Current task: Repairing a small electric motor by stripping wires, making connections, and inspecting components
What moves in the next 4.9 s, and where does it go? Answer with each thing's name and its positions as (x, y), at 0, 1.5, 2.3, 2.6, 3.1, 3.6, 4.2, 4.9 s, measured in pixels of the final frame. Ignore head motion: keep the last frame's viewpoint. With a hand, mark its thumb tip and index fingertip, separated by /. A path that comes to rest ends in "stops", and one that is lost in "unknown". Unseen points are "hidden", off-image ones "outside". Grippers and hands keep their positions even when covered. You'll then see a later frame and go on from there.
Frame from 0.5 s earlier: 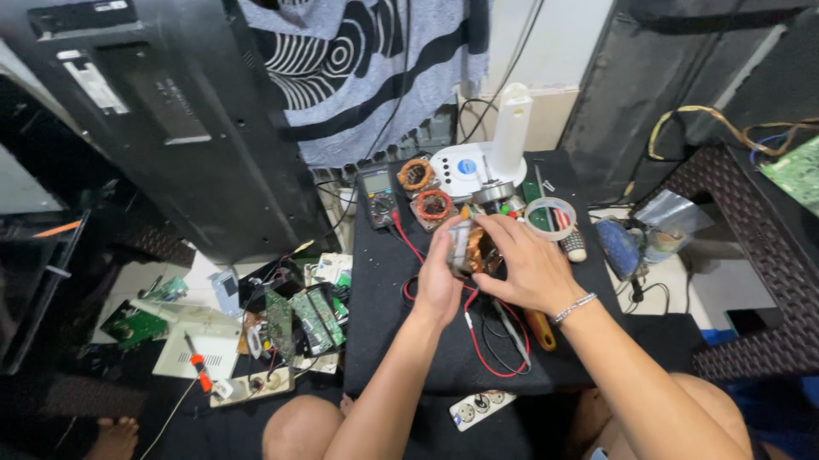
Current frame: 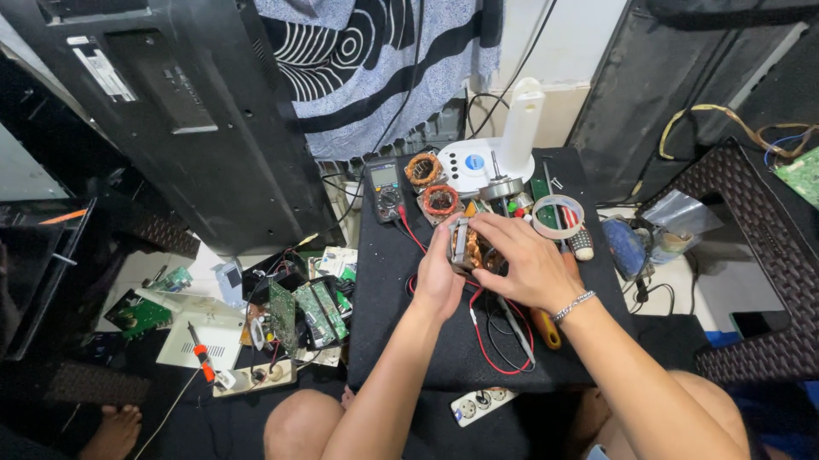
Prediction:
left hand: (441, 227)/(457, 210) (460, 233)/(468, 213) (482, 242)/(447, 208) (488, 247)/(455, 211) (506, 260)/(478, 218) (446, 226)/(467, 212) (456, 230)/(473, 219) (459, 245)/(469, 213)
right hand: (477, 271)/(472, 222) (476, 271)/(473, 226) (474, 264)/(488, 221) (478, 254)/(500, 207) (471, 261)/(486, 215) (473, 258)/(489, 211) (472, 262)/(488, 208) (472, 278)/(481, 213)

